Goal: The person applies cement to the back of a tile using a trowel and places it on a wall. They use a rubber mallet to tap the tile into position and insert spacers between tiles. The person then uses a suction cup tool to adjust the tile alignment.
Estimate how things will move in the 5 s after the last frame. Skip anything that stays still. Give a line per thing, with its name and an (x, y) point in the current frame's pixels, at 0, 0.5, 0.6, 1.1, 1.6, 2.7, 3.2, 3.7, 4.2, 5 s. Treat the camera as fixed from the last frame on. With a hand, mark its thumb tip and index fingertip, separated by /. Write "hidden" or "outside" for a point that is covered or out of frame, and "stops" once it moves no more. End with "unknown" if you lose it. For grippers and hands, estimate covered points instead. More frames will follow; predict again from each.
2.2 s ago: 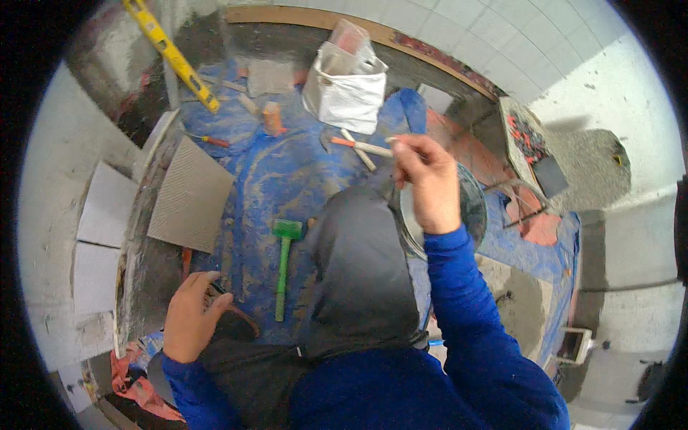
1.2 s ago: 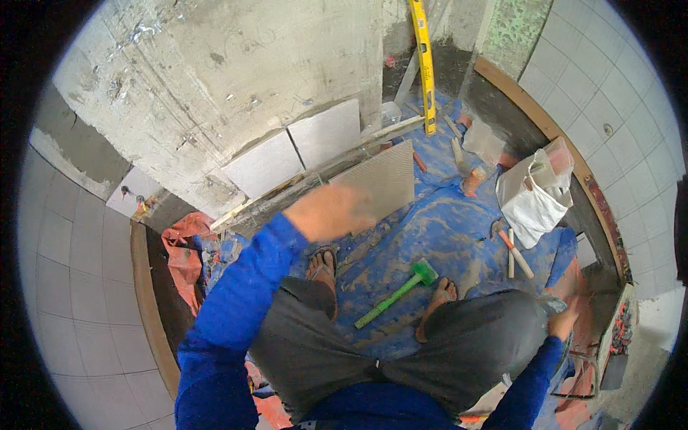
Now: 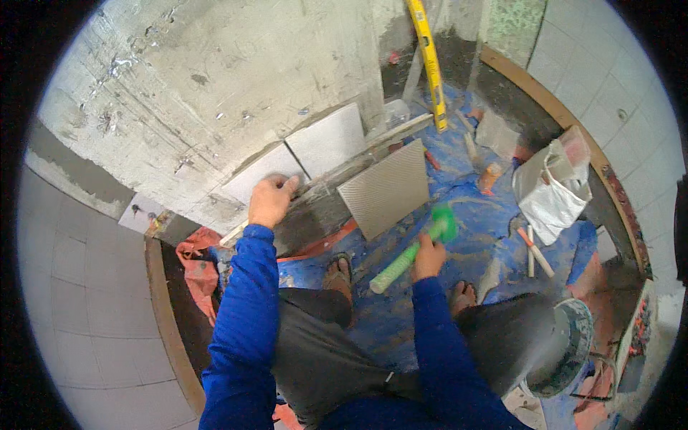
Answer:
green rubber mallet: (420, 245) (427, 174) (422, 171) (412, 162) (406, 164) (404, 194) (403, 190) (409, 164) (401, 162) (396, 161)
left hand: (295, 179)/(288, 188) (290, 167)/(285, 186) (288, 167)/(286, 187) (289, 170)/(286, 188) (292, 170)/(287, 187) (295, 163)/(282, 185) (295, 165)/(288, 188) (295, 164)/(285, 186) (299, 164)/(290, 184) (339, 174)/(340, 146)
right hand: (424, 234)/(423, 235) (416, 176)/(416, 172) (410, 177)/(412, 176) (404, 166)/(402, 165) (400, 168)/(399, 167) (393, 194)/(394, 199) (394, 190)/(395, 194) (404, 170)/(405, 160) (400, 174)/(403, 150) (394, 173)/(399, 150)

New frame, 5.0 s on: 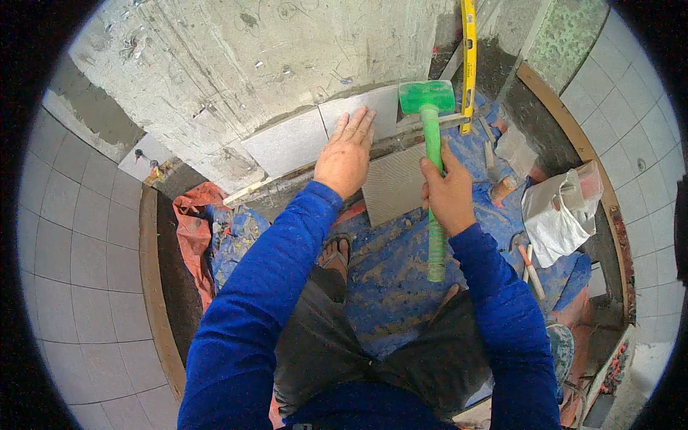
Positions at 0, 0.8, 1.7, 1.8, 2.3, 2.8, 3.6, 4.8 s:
green rubber mallet: (433, 153) (393, 185) (386, 194) (376, 193) (381, 184) (372, 181) (431, 289) (425, 301)
left hand: (364, 153)/(372, 125) (347, 148)/(364, 124) (316, 149)/(326, 127) (316, 147)/(325, 126) (314, 136)/(312, 127) (316, 125)/(315, 133) (333, 175)/(332, 170) (301, 302)/(300, 297)
right hand: (424, 164)/(432, 143) (364, 196)/(376, 197) (358, 200)/(369, 198) (354, 201)/(365, 199) (359, 194)/(367, 195) (358, 193)/(367, 192) (416, 273)/(425, 278) (529, 368)/(546, 355)

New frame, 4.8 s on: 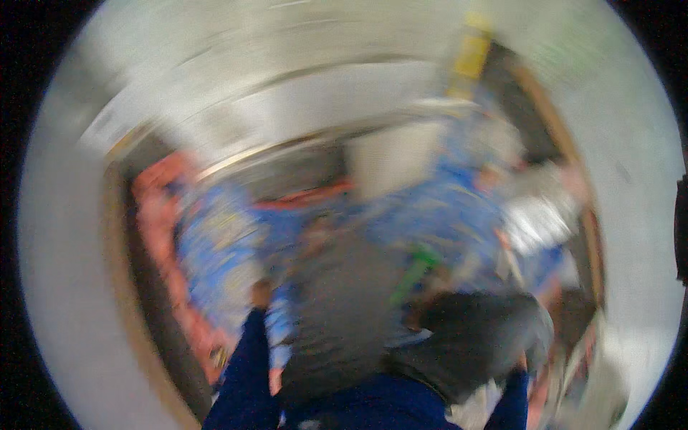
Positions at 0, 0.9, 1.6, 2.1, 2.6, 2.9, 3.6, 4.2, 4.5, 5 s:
black and red tile leveler: hidden hidden (598, 298) (402, 196) (405, 134) (394, 142) (347, 96) (339, 96) (336, 96) (333, 92)
black and red tile leveler: hidden hidden (587, 308) (401, 207) (381, 163) (367, 154) (335, 135) (333, 133) (330, 133) (327, 132)
left hand: (275, 283)/(272, 278) (291, 195)/(282, 188) (394, 193)/(392, 153) (383, 174)/(403, 177) (381, 123)/(390, 134) (393, 128)/(393, 130) (342, 104)/(351, 106) (331, 98)/(343, 103) (330, 98)/(342, 102) (327, 94)/(340, 99)
right hand: (507, 347)/(522, 334) (576, 343)/(582, 338) (603, 310)/(600, 295) (405, 213)/(407, 184) (416, 143)/(414, 130) (409, 153)/(409, 140) (358, 107)/(358, 112) (345, 109)/(350, 112) (342, 108)/(349, 111) (339, 105)/(344, 104)

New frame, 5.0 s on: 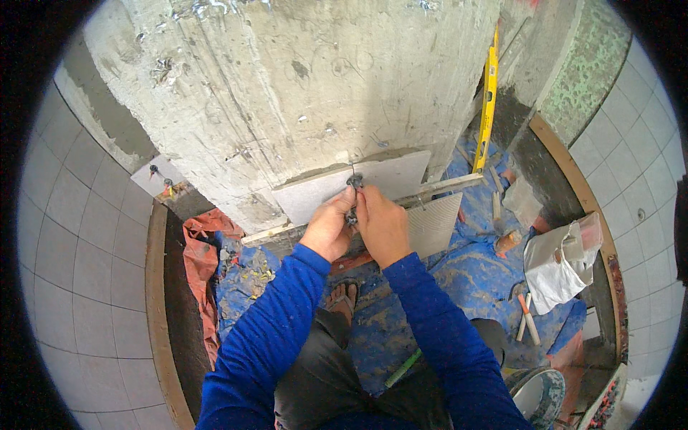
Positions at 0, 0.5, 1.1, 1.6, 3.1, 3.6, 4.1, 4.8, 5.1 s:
black and red tile leveler: (350, 218) (349, 209) (347, 210) (349, 207) (350, 206) (352, 212) (358, 206) (326, 216) (320, 213)
left hand: (350, 185)/(363, 187) (351, 179)/(356, 190) (337, 180)/(366, 180) (348, 172)/(357, 181) (351, 172)/(355, 178) (340, 176)/(359, 185) (356, 175)/(363, 182) (293, 184)/(319, 198) (295, 181)/(314, 197)
right hand: (359, 196)/(364, 195) (357, 186)/(351, 204) (357, 185)/(355, 203) (350, 186)/(350, 202) (359, 187)/(366, 199) (359, 188)/(358, 204) (363, 189)/(366, 204) (395, 175)/(409, 174) (409, 173)/(433, 153)

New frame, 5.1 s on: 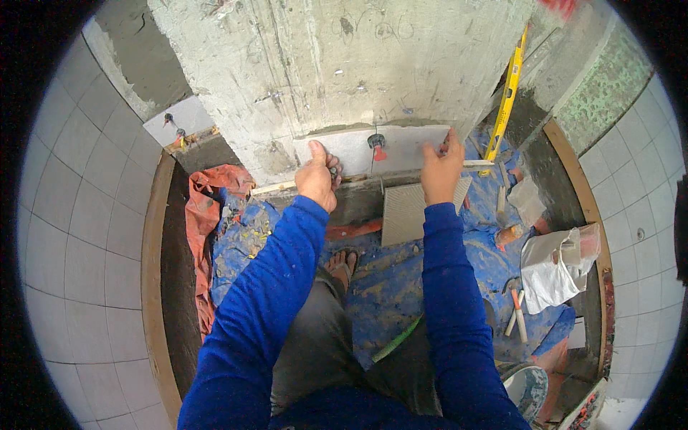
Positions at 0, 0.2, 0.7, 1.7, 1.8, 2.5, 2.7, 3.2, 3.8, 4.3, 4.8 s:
black and red tile leveler: (334, 172) (337, 169) (378, 168) (365, 174) (365, 171) (343, 171) (343, 171) hidden hidden hidden (367, 167)
left hand: (314, 138)/(330, 157) (320, 140)/(332, 157) (363, 138)/(393, 145) (368, 139)/(372, 146) (369, 138)/(373, 147) (327, 128)/(343, 150) (328, 127)/(345, 150) (290, 150)/(290, 152) (287, 150)/(286, 145) (285, 150)/(283, 147) (370, 136)/(379, 145)
right hand: (426, 146)/(451, 132) (428, 150)/(451, 130) (395, 150)/(405, 152) (372, 150)/(377, 160) (372, 151)/(377, 160) (417, 137)/(450, 128) (411, 138)/(450, 128) (411, 141)/(449, 129) (421, 139)/(447, 128) (422, 141)/(447, 126) (399, 141)/(428, 131)

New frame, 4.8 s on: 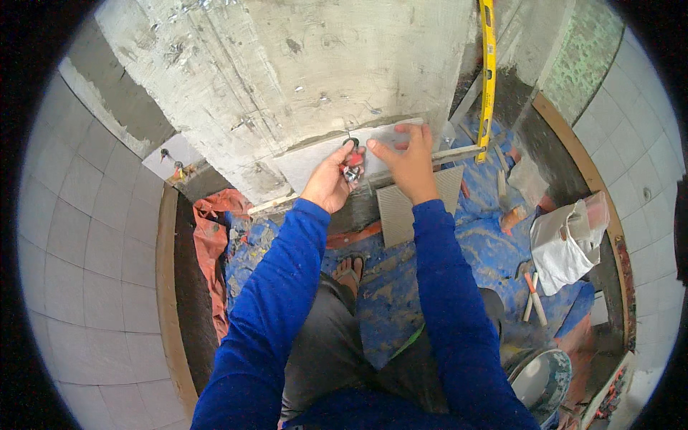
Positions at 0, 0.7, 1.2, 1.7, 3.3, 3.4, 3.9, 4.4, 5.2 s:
black and red tile leveler: (350, 172) (350, 174) (345, 179) (341, 184) (362, 185) (360, 184) (359, 179) stops
left hand: (348, 142)/(358, 149) (355, 141)/(358, 148) (356, 143)/(355, 146) (342, 158)/(353, 165) (355, 189)/(363, 193) (354, 189)/(362, 193) (354, 179)/(363, 182) (347, 175)/(358, 182) (350, 174)/(359, 184)
right hand: (375, 142)/(403, 127) (353, 158)/(358, 163) (354, 160)/(359, 165) (349, 185)/(356, 179) (367, 189)/(369, 189) (364, 190)/(369, 188) (357, 188)/(361, 188) (360, 181)/(363, 183) (356, 183)/(352, 188)

